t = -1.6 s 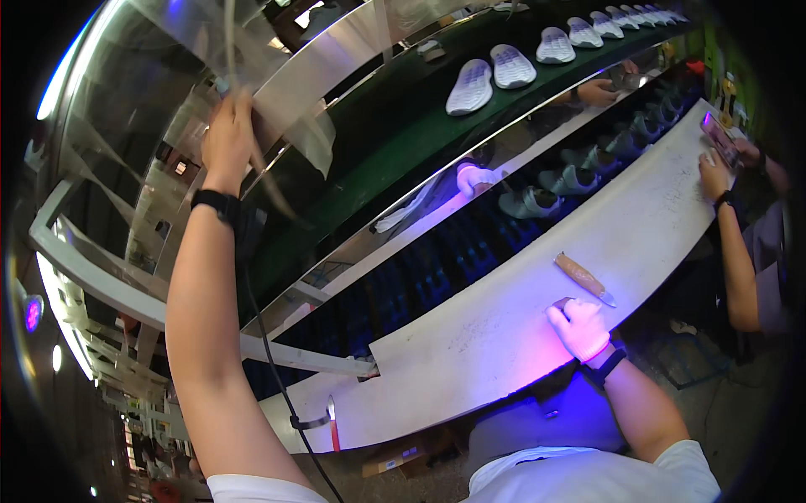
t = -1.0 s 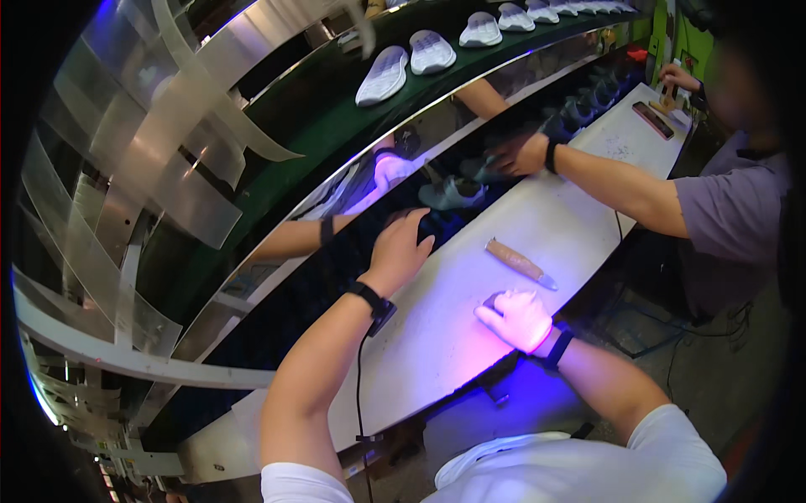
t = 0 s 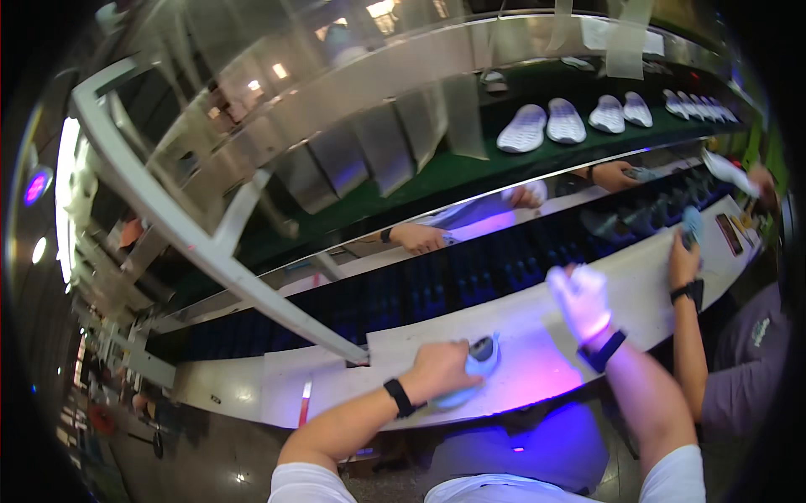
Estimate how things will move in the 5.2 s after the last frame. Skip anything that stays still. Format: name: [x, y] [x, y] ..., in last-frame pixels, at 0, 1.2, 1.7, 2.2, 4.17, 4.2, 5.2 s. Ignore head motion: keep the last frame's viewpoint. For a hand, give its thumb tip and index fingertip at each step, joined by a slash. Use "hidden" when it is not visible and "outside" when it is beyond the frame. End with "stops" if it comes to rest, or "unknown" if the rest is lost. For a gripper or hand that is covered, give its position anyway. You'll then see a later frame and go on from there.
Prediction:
light blue shoe upper on a last: [470, 371] [474, 370] [514, 389] [513, 395] [459, 413] [459, 413] [514, 398]
white shoe sole: [521, 128] [549, 385] [541, 414] [521, 416] [462, 437] [463, 437] [525, 429]
left hand: [478, 376]/[462, 351] [493, 407]/[503, 387] [517, 403]/[506, 395] [510, 425]/[500, 414] [463, 440]/[443, 400] [463, 441]/[442, 400] [530, 438]/[510, 426]
right hand: [548, 277]/[558, 286] [556, 372]/[557, 371] [549, 414]/[562, 403] [526, 420]/[538, 411] [470, 438]/[485, 423] [470, 437]/[484, 424] [511, 444]/[523, 405]

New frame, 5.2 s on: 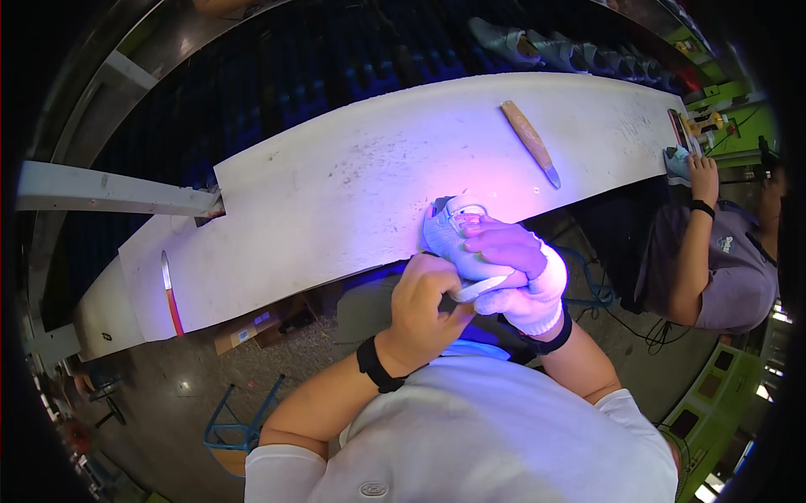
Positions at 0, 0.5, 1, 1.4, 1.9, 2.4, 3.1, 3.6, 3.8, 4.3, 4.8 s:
light blue shoe upper on a last: [462, 239] [494, 232] [477, 193] [408, 180] [414, 172] [488, 210] [398, 230] hidden hidden hidden hidden
white shoe sole: [481, 288] [507, 260] [466, 219] [444, 177] [451, 176] [505, 201] [412, 257] hidden hidden hidden hidden
light blue shoe upper on a last: [506, 43] [506, 43] [506, 43] [506, 43] [506, 43] [506, 43] [506, 43] [506, 43] [506, 43] [450, 39] [356, 153]
left hand: [483, 296]/[456, 281] [489, 269]/[478, 240] [440, 255]/[442, 179] [443, 228]/[423, 160] [434, 203]/[408, 172] [499, 247]/[468, 187] [397, 270]/[381, 230] [369, 286]/[327, 225] [343, 281]/[307, 237] [304, 303]/[278, 276] [364, 220]/[337, 181]
right hand: [464, 312]/[482, 253] [538, 265]/[535, 234] [524, 199]/[507, 195] [427, 173]/[427, 150] [434, 115]/[423, 129] [561, 161]/[479, 138] [426, 271]/[431, 205] unknown

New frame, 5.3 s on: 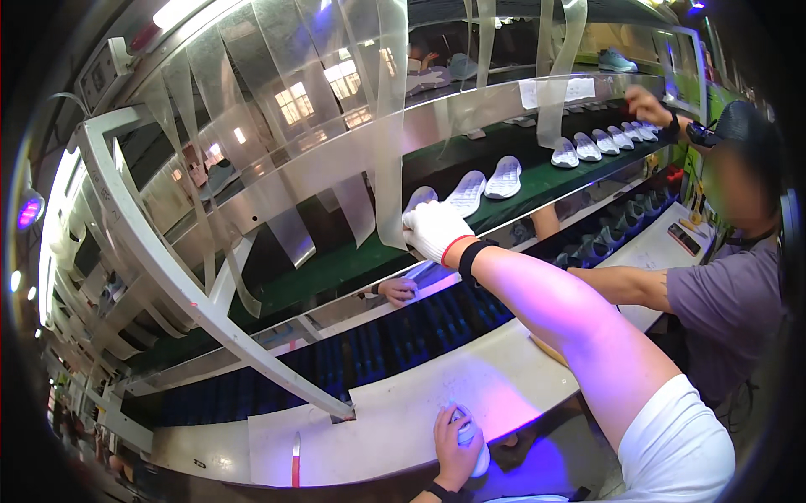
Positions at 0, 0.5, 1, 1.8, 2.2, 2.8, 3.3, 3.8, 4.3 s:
light blue shoe upper on a last: [470, 440] [467, 427] [501, 409] [504, 423] [505, 425] [480, 427] [475, 436] [465, 437] [461, 443]
white shoe sole: [421, 205] [528, 360] [536, 405] [505, 437] [508, 440] [482, 440] [479, 451] [467, 451] [474, 453]
left hand: [482, 431]/[468, 416] [465, 462]/[481, 445] [504, 417]/[489, 403] [511, 449]/[492, 445] [508, 455]/[488, 448] [458, 441]/[469, 437] [489, 475]/[477, 442] [461, 469]/[451, 444] [466, 467]/[441, 434]
right hand: [403, 240]/[413, 233] [537, 368]/[528, 355] [551, 408]/[555, 397] [517, 444]/[528, 433] [514, 452]/[532, 438] [489, 461]/[502, 440] [491, 461]/[498, 445] [480, 459]/[496, 443] [476, 458]/[483, 451]

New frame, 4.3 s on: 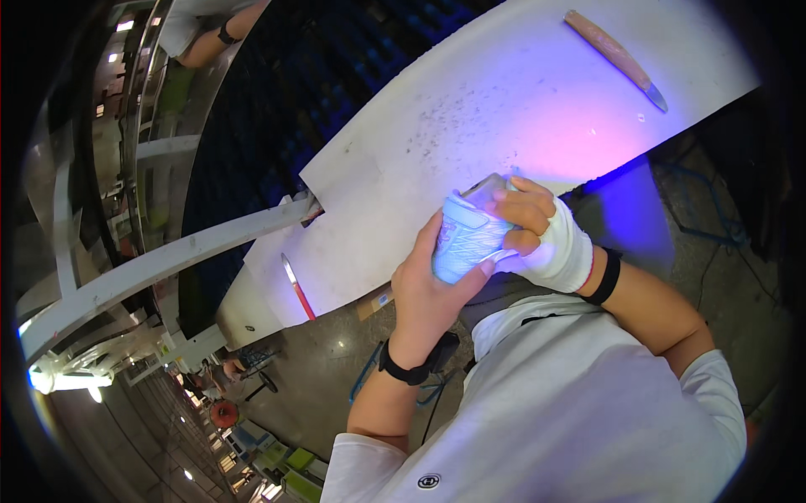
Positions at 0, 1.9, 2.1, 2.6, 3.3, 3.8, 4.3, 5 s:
light blue shoe upper on a last: [474, 233] hidden [482, 172] [445, 160] [573, 181] [473, 250] [498, 280] hidden
white shoe sole: [496, 260] [588, 174] [538, 161] [495, 133] [592, 166] [491, 283] [529, 319] hidden
left hand: [489, 267]/[441, 210] [536, 218]/[512, 131] [514, 207]/[476, 118] [490, 192]/[451, 152] [580, 224]/[527, 162] [509, 306]/[450, 196] [486, 279]/[428, 200] [442, 278]/[422, 253]
right hand: [502, 245]/[512, 241] [632, 132]/[615, 132] [535, 164]/[499, 89] [467, 55]/[462, 78] [588, 103]/[494, 109] [522, 236]/[518, 152] [575, 200]/[550, 161] unknown

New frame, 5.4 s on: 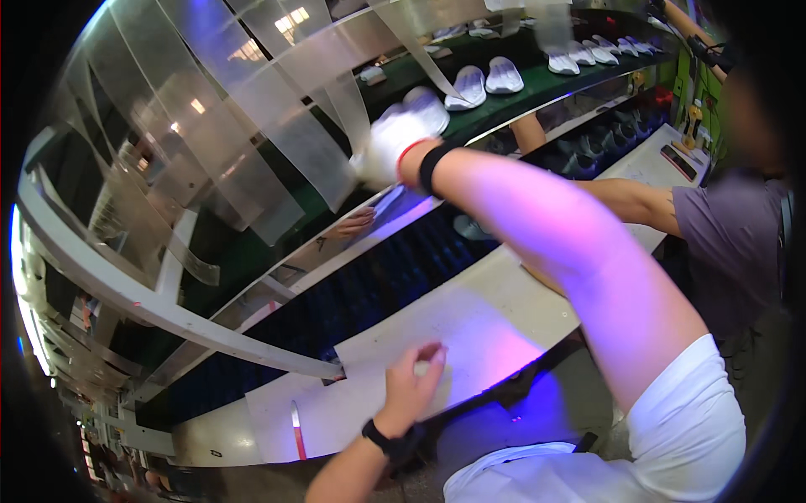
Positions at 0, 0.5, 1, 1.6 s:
light blue shoe upper on a last: [474, 226] [491, 232] [465, 275] [459, 374]
white shoe sole: [365, 163] [397, 124] [400, 115] [484, 300]
left hand: [446, 352]/[440, 340] [476, 238]/[488, 213] [456, 301]/[446, 271] [469, 420]/[471, 398]
right hand: [367, 167]/[378, 156] [415, 150]/[404, 138] [392, 139]/[396, 133] [491, 333]/[475, 316]

